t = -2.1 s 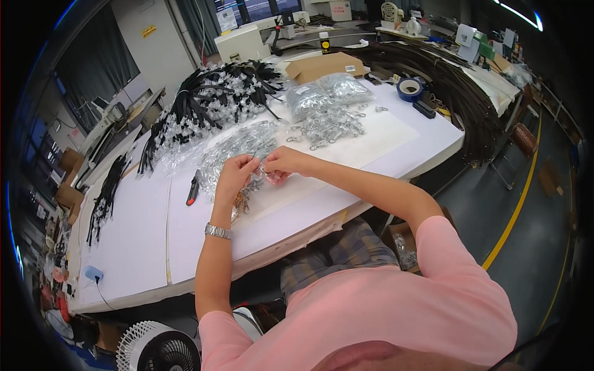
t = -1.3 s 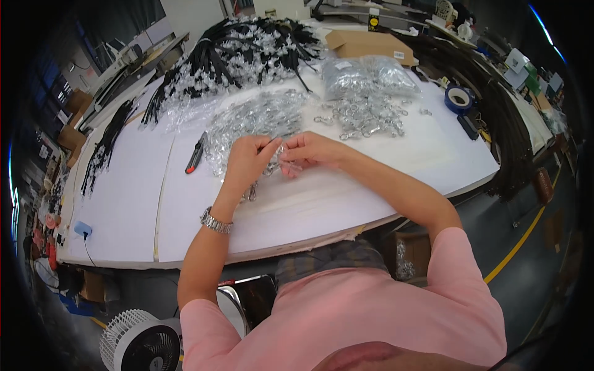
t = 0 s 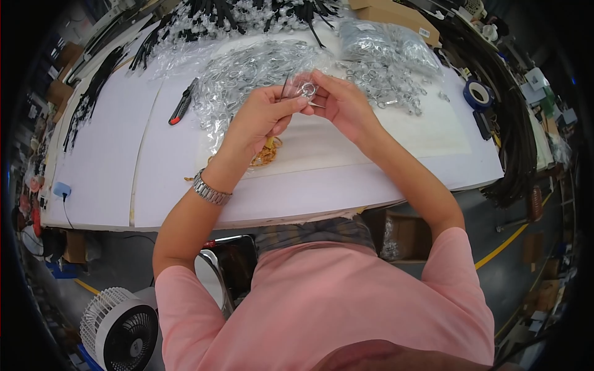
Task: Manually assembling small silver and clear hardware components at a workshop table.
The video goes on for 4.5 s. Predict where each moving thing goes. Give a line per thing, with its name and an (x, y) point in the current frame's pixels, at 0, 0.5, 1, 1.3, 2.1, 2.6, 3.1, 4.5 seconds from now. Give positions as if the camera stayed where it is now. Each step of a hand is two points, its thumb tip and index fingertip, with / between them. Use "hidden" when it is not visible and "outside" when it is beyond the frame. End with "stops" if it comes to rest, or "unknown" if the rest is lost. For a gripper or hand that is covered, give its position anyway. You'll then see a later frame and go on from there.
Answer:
thin awl with yellow handle and rubber bands: (277, 113) (266, 110) (265, 106) (279, 107) (274, 100) (261, 103) (262, 115) (244, 94)
silver swivel snap hook: (307, 91) (295, 87) (302, 86) (308, 85) (310, 104) (296, 110) (299, 100) hidden
small clear plastic wrapper: (299, 87) (316, 83) (312, 84) (300, 85) (291, 83) (282, 89) (294, 93) hidden
left hand: (306, 97)/(305, 99) (294, 89)/(296, 92) (293, 89)/(295, 82) (305, 92)/(303, 82) (303, 88)/(305, 87) (283, 90)/(292, 93) (285, 89)/(301, 87) (260, 76)/(267, 79)
right hand: (318, 72)/(299, 80) (333, 68)/(317, 73) (328, 70)/(309, 73) (317, 79)/(302, 80) (311, 94)/(299, 105) (301, 105)/(290, 111) (303, 100)/(300, 102) (285, 112)/(287, 101)

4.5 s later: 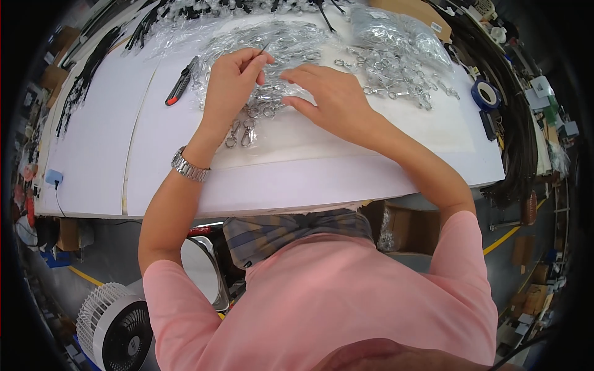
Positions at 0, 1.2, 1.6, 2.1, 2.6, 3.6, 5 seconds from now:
thin awl with yellow handle and rubber bands: (249, 74) (282, 87) (277, 87) (278, 83) (288, 92) (281, 91) (268, 97)
small clear plastic wrapper: hidden (322, 91) (321, 106) (330, 100) (311, 71) (303, 70) (303, 73)
left hand: (267, 55)/(274, 59) (310, 68)/(303, 89) (310, 81)/(297, 96) (303, 70)/(297, 84) (316, 74)/(316, 80) (311, 76)/(311, 76) (303, 73)/(315, 69)
right hand: (292, 95)/(295, 83) (317, 80)/(317, 90) (315, 94)/(315, 100) (318, 84)/(316, 95) (330, 56)/(313, 60) (330, 63)/(312, 68) (319, 81)/(320, 99)

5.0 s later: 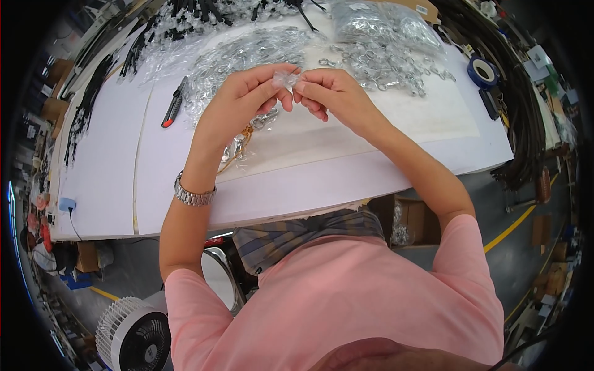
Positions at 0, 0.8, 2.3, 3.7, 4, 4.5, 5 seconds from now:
thin awl with yellow handle and rubber bands: (252, 109) (237, 85) (237, 96) (261, 100) stops
silver swivel snap hook: hidden hidden (272, 90) (281, 79) (292, 75) (287, 71) (283, 72)
small clear plastic wrapper: hidden hidden (281, 101) (289, 86) (285, 78) (287, 75) (284, 65)
left hand: (282, 80)/(296, 74) (250, 56)/(262, 58) (268, 78)/(264, 80) (291, 80)/(292, 85) (289, 84)/(296, 89) (284, 80)/(291, 84) (282, 77)/(289, 79)
right hand: (300, 86)/(304, 103) (352, 65)/(334, 67) (282, 79)/(279, 82) (291, 56)/(273, 69) (300, 53)/(277, 65) (303, 57)/(281, 65) (292, 67)/(279, 72)

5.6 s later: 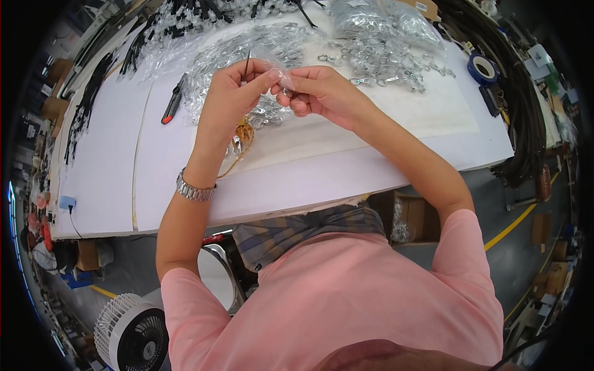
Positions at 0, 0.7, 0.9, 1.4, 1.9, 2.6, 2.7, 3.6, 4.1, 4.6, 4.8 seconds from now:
thin awl with yellow handle and rubber bands: (243, 91) (222, 88) (233, 101) (236, 94) (239, 88) (239, 90) (240, 90) (238, 98) (240, 94) (244, 99) (255, 98)
silver swivel snap hook: (287, 90) (301, 95) (298, 89) (282, 79) hidden hidden hidden hidden hidden hidden hidden
silver swivel snap hook: hidden hidden hidden hidden (275, 106) (277, 84) (271, 85) (288, 58) (282, 68) (283, 93) (288, 97)
small clear plastic wrapper: hidden hidden hidden hidden hidden (277, 103) (281, 104) (296, 71) (292, 83) (298, 110) (306, 113)
left hand: (276, 70)/(279, 75) (241, 71)/(257, 67) (255, 71)/(266, 63) (276, 80)/(286, 70) (254, 63)/(265, 67) (264, 80)/(262, 80) (266, 80)/(264, 79) (261, 78)/(265, 79) (268, 67)/(270, 83) (277, 79)/(270, 100) (281, 88)/(273, 97)
right hand: (284, 74)/(275, 90) (286, 83)/(282, 97) (291, 78)/(288, 90) (288, 85)/(283, 94) (277, 103)/(279, 91) (274, 87)/(275, 93) (274, 87)/(274, 93) (293, 53)/(289, 57) (287, 59)/(284, 66) (290, 99)/(289, 105) (289, 100)/(288, 106)

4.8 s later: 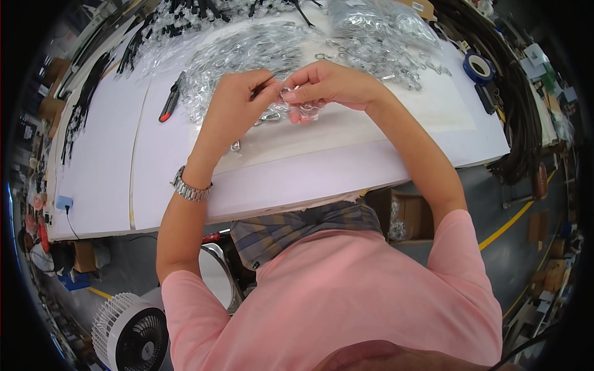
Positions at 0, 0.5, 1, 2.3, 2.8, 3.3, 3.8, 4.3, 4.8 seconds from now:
thin awl with yellow handle and rubber bands: (254, 95) (259, 96) (264, 100) (240, 98) (237, 102) (232, 89) (228, 76) (219, 76) (240, 83)
silver swivel snap hook: (287, 94) (298, 70) (294, 74) (267, 92) (272, 84) (280, 87) hidden hidden hidden
small clear plastic wrapper: (304, 109) (292, 63) (286, 65) (257, 81) (260, 74) (281, 79) hidden hidden hidden
left hand: (280, 85)/(272, 94) (288, 76)/(286, 86) (292, 81)/(296, 90) (267, 79)/(267, 82) (250, 71)/(260, 70) (275, 91)/(289, 79) (236, 53)/(248, 52) (232, 57)/(237, 53) (268, 70)/(265, 80)
right hand: (288, 96)/(287, 103) (301, 40)/(288, 50) (300, 43)/(282, 53) (274, 91)/(278, 103) (284, 85)/(290, 103) (286, 87)/(288, 101) (331, 69)/(325, 72) (274, 90)/(284, 84) (276, 87)/(281, 89)

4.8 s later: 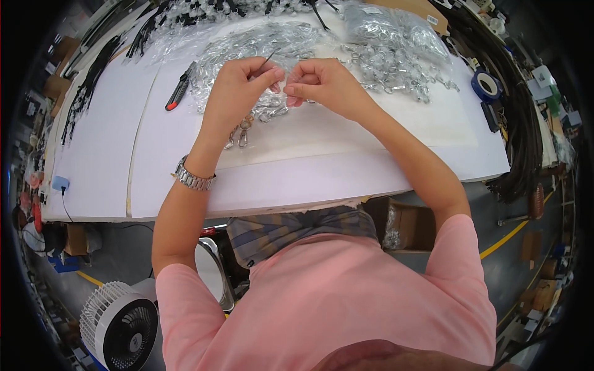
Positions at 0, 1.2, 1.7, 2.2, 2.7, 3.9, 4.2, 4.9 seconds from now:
thin awl with yellow handle and rubber bands: (252, 79) hidden hidden (277, 80) (273, 74) (277, 76) (286, 75) (254, 76)
silver swivel snap hook: (273, 113) (305, 95) (301, 84) (311, 72) (306, 66) (309, 63) (314, 61) (271, 65)
small clear plastic wrapper: (286, 91) (336, 57) (322, 68) (319, 72) (315, 70) (313, 67) (310, 55) (268, 60)
left hand: (281, 69)/(277, 79) (296, 86)/(296, 78) (306, 92)/(307, 86) (306, 65)/(302, 68) (303, 65)/(295, 67) (301, 70)/(293, 71) (307, 67)/(301, 66) (275, 61)/(275, 64)
right hand: (288, 87)/(292, 89) (336, 47)/(332, 52) (325, 55)/(322, 59) (323, 59)/(320, 64) (326, 55)/(323, 62) (329, 52)/(312, 51) (320, 54)/(303, 55) (284, 81)/(277, 86)

